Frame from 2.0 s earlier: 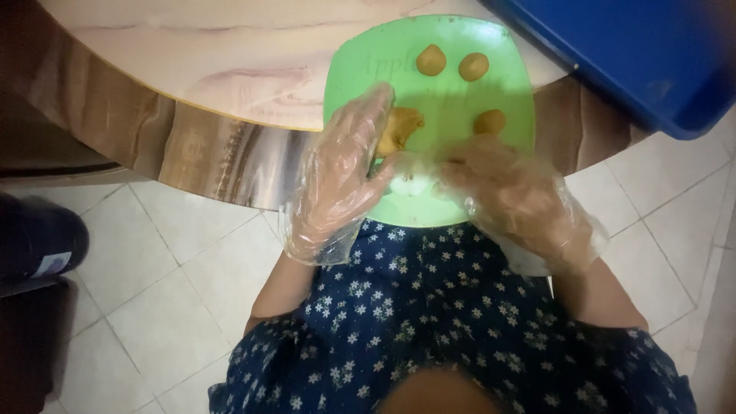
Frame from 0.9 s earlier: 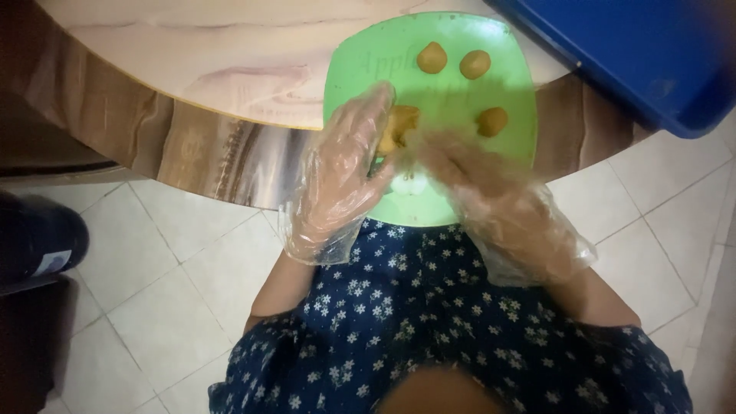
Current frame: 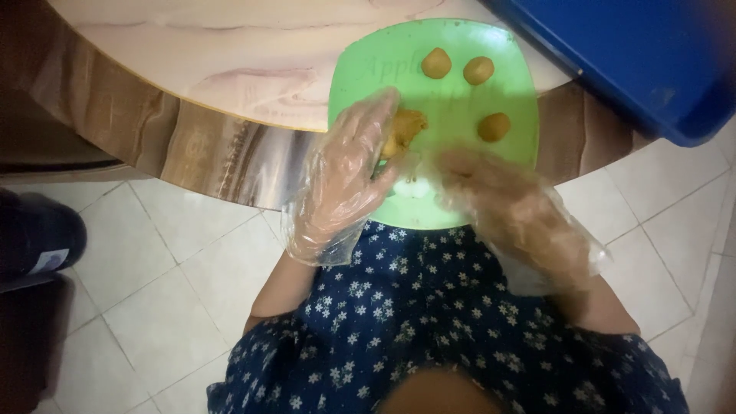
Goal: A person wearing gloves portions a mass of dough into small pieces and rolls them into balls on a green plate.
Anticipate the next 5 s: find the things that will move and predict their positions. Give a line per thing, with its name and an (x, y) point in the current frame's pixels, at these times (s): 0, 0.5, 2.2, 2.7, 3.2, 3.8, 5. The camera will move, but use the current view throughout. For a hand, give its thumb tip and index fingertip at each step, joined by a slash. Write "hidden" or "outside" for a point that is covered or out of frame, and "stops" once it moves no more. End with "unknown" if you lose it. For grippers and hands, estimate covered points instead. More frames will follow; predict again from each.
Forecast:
right hand: (426, 161)/(436, 170) (463, 182)/(445, 167) (471, 157)/(435, 143) (464, 191)/(473, 178) (484, 144)/(468, 136) (484, 115)/(479, 121) (460, 172)/(437, 139)

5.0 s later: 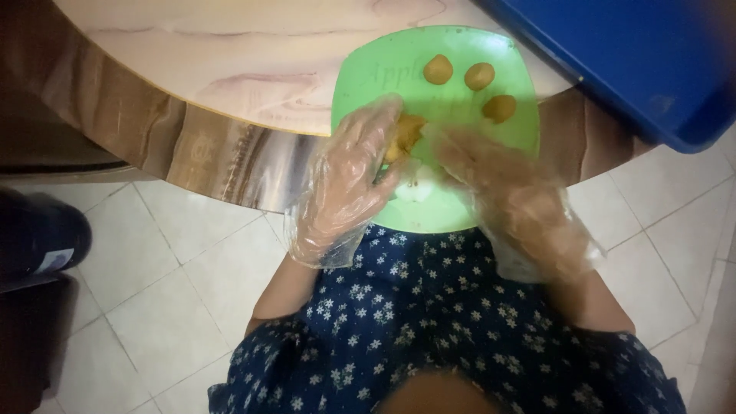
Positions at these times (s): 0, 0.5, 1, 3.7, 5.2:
brown dough ball: (480, 76) (480, 76) (480, 76) (480, 76) (474, 61)
right hand: (462, 178)/(439, 144) (491, 163)/(525, 200) (498, 184)/(496, 192) (492, 167)/(489, 166) (495, 102)/(497, 91)

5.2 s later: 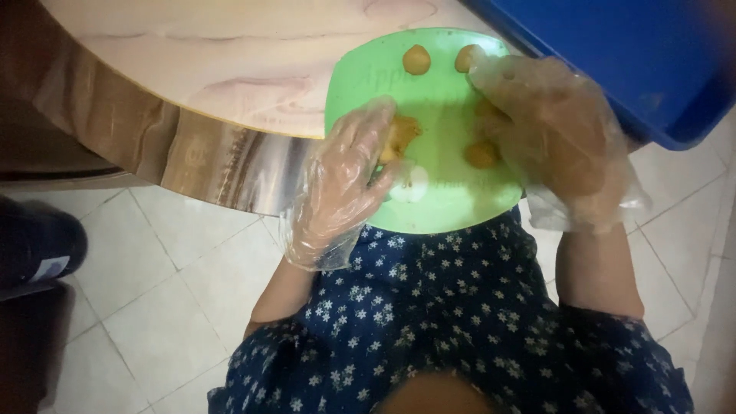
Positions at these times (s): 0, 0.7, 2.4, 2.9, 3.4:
right hand: (491, 98)/(493, 88) (517, 170)/(481, 149) (491, 133)/(464, 114) (478, 150)/(486, 155) (549, 162)/(521, 69)

